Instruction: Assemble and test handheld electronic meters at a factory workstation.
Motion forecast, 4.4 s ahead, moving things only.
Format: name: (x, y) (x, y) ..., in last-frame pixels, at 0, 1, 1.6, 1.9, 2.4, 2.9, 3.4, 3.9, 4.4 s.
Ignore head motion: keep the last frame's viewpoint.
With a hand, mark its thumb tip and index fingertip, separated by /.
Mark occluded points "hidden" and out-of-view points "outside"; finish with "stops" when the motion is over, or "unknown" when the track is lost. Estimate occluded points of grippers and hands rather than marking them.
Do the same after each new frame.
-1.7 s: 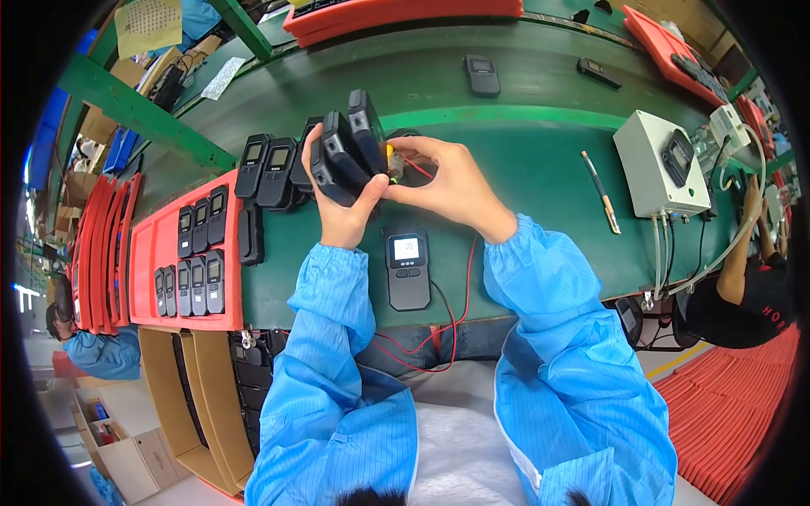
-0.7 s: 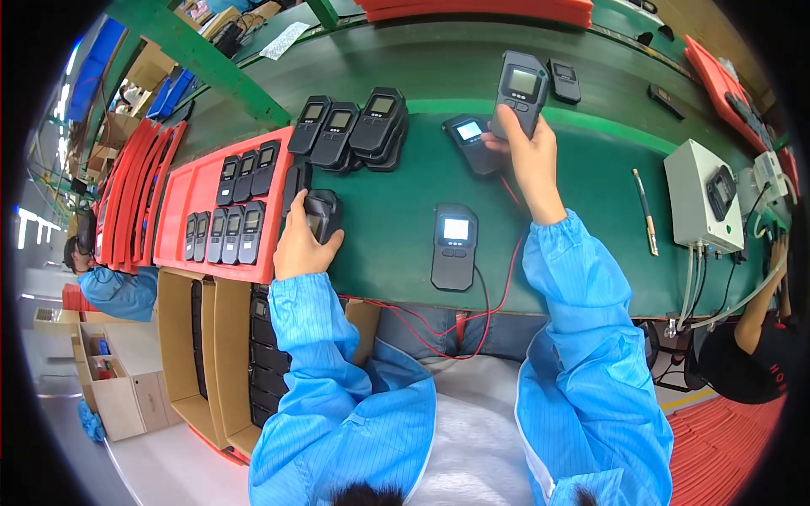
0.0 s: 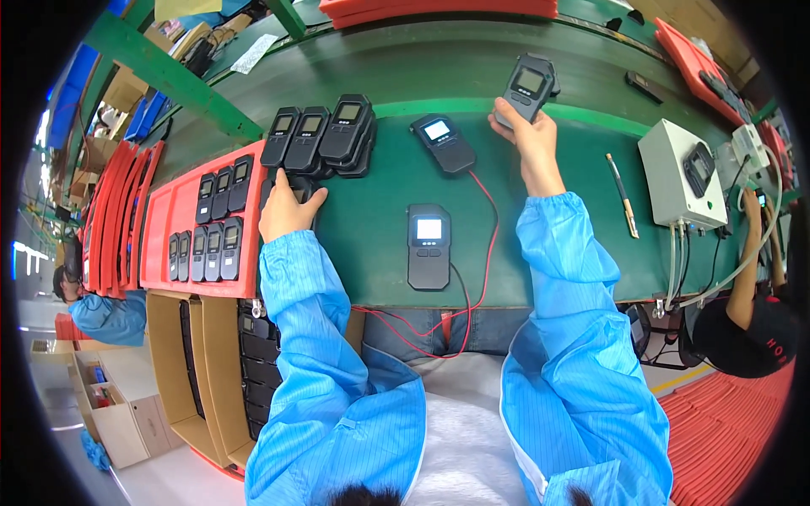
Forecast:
black handheld meter: (526, 90) (495, 96) (507, 85) (508, 91) (495, 92) (486, 92) (505, 91) (495, 98) (491, 100)
pair of black meters: (299, 192) (293, 215) stops
black handheld meter: (699, 168) (700, 168) (599, 133) (209, 178) (210, 187) (192, 210) stops
left hand: (326, 193)/(280, 172) (686, 213)/(706, 184) (588, 98)/(584, 68) (191, 165)/(200, 153) (211, 188)/(195, 187) (230, 268)/(211, 254) (290, 377)/(272, 376) (255, 318)/(233, 323) (252, 282)/(232, 288)
right hand: (500, 97)/(503, 102) (492, 98)/(481, 109) (525, 91)/(508, 101) (496, 95)/(498, 108) (486, 100)/(491, 109) (483, 101)/(488, 108) (515, 94)/(510, 107) (504, 100)/(498, 115) (497, 104)/(490, 115)

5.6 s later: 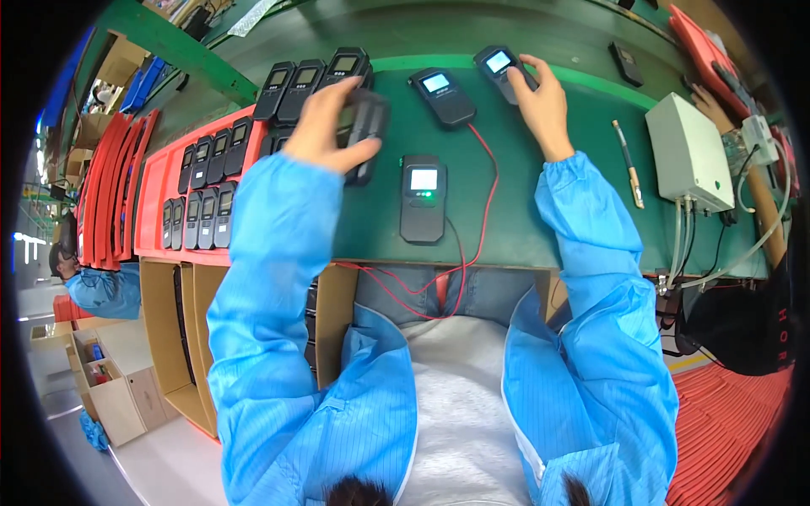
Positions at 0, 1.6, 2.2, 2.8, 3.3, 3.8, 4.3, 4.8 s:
black handheld meter: (423, 199) (391, 136) (415, 140) outside (428, 27) stops
black handheld meter: (359, 130) (395, 78) (395, 78) (401, 78) (405, 77) (381, 110) (398, 162) (383, 173)
black handheld meter: (373, 142) hidden hidden hidden hidden (395, 98) stops
wired dummy battery pair: hidden hidden hidden (414, 141) (418, 127) (431, 120) (425, 183) (420, 190)
left hand: (366, 147)/(352, 82) (421, 166)/(333, 105) (447, 172)/(409, 105) (461, 3)/outside (418, 101)/(398, 67) (413, 139)/(363, 95) (407, 189)/(380, 139) (375, 180)/(373, 138)
right hand: (511, 75)/(525, 61) (435, 162)/(405, 164) (412, 199)/(404, 169) (410, 154)/(412, 152) (424, 131)/(416, 142) (430, 128)/(429, 133) (428, 209)/(434, 182) (410, 221)/(415, 185)

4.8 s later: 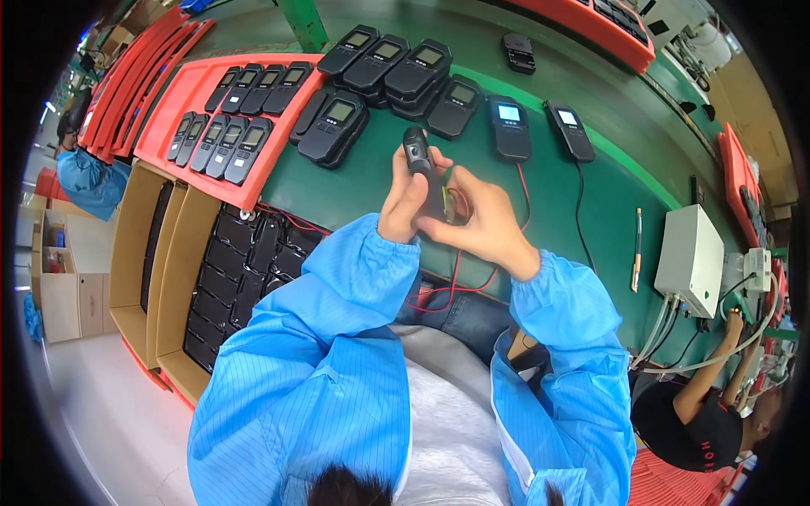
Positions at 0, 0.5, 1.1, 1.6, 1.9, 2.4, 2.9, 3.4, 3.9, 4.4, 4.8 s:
black handheld meter: (423, 173) (454, 174) (477, 160) (473, 164) (474, 160) (477, 157) (452, 179) (479, 192) stops
black plastic packing tray: (240, 278) (240, 278) (254, 281) (63, 246) (135, 259) (153, 265) (151, 245) stops
left hand: (418, 177)/(423, 136) (311, 247)/(311, 224) (241, 295)/(237, 298) (61, 281)/(55, 277) (128, 259)/(121, 262) (165, 248)/(156, 242) (184, 231)/(165, 233) (460, 222)/(478, 188) (470, 217)/(482, 190) (500, 105)/(504, 84) (520, 111)/(522, 88)
right hand: (428, 228)/(444, 196) (447, 193)/(443, 186) (480, 162)/(481, 182) (482, 168)/(491, 191) (486, 168)/(499, 191) (487, 163)/(492, 182) (469, 177)/(480, 132) (487, 158)/(497, 129) (562, 137)/(584, 120) (502, 150)/(529, 117) (523, 144)/(531, 124)

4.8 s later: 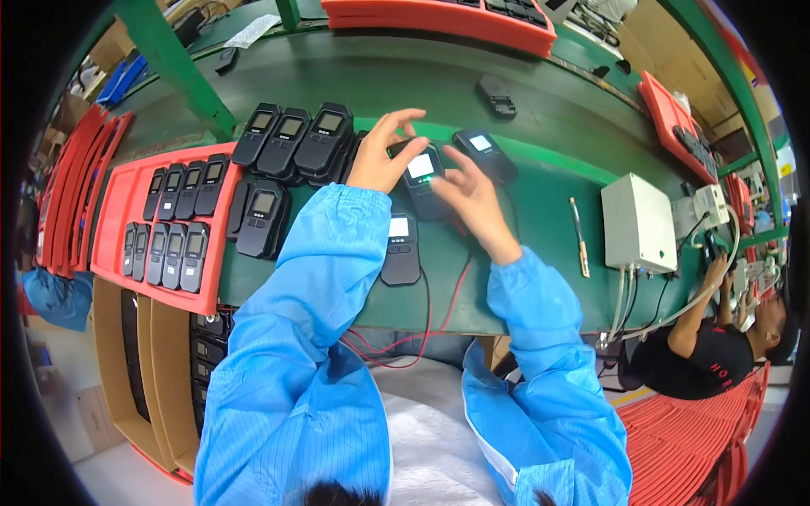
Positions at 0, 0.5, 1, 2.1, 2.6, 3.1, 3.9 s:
black handheld meter: (424, 178) (435, 179) (469, 143) (502, 95) (398, 132) (436, 145) (436, 139)
wired dummy battery pair: hidden hidden (436, 184) (436, 184) (437, 188) (462, 157) (456, 174)
left hand: (426, 145)/(423, 120) (433, 145)/(432, 142) (421, 130)/(409, 113) (444, 160)/(439, 135) (407, 122)/(396, 106) (442, 157)/(431, 122) (453, 164)/(431, 114)
right hand: (437, 178)/(441, 151) (441, 174)/(451, 155) (472, 167)/(481, 137) (492, 135)/(498, 133) (440, 189)/(449, 170) (459, 168)/(462, 145) (440, 180)/(459, 142)

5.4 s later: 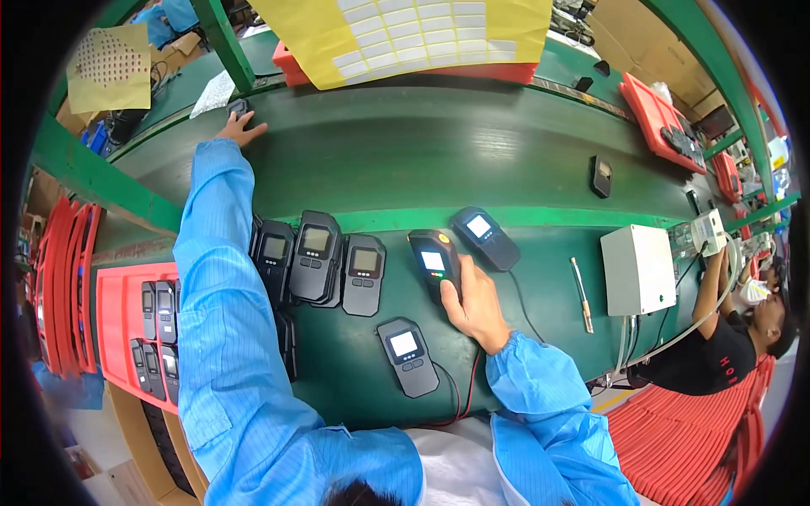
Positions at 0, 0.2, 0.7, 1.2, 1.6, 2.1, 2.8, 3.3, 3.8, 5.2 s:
black handheld meter: (486, 238) (486, 238) (486, 238) (486, 238) (486, 238) (486, 238) (486, 238) (482, 228) (500, 223) (455, 311)
black handheld meter: (435, 263) (434, 266) (434, 262) (431, 272) (427, 274) (423, 284) (428, 276) (472, 282) stops
black handheld meter: (238, 109) (239, 118) (365, 250) (367, 295) (360, 298) stops
left hand: (261, 125)/(251, 112) (249, 133)/(248, 119) (321, 231)/(348, 215) (350, 292)/(359, 265) (357, 294)/(344, 268) (381, 275)/(374, 245) (407, 338)/(405, 310) (425, 315)/(412, 280) (462, 302)/(466, 265) (469, 317)/(444, 251)
right hand: (445, 282)/(453, 259) (443, 279)/(449, 260) (442, 262)/(448, 225) (442, 259)/(439, 224) (439, 261)/(436, 227) (423, 281)/(426, 240) (426, 286)/(427, 249) (482, 235)/(502, 210) (513, 210)/(494, 211) (472, 282)/(471, 236)

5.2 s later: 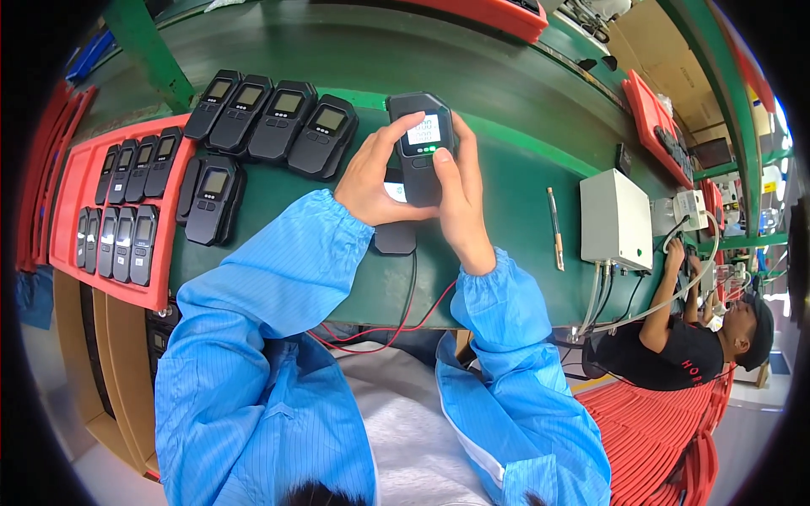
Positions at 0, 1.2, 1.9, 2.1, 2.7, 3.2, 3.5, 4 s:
black handheld meter: (423, 147) (495, 74) stops
black handheld meter: (323, 134) (329, 130) (390, 105) (402, 127) (394, 120) (395, 119) (402, 130) (445, 128)
wired dummy battery pair: hidden hidden (505, 139) (467, 129) (421, 141) (422, 139) (425, 151) hidden
left hand: (433, 207)/(421, 115) (339, 131)/(317, 99) (389, 140)/(381, 82) (415, 145)/(393, 91) (414, 155)/(385, 88) (415, 161)/(383, 86) (424, 175)/(393, 88) (415, 163)/(406, 107)
right hand: (445, 148)/(451, 111) (501, 141)/(500, 140) (498, 145)/(511, 138) (465, 139)/(466, 129) (425, 156)/(424, 125) (421, 165)/(427, 126) (415, 178)/(427, 133) (436, 152)/(439, 140)

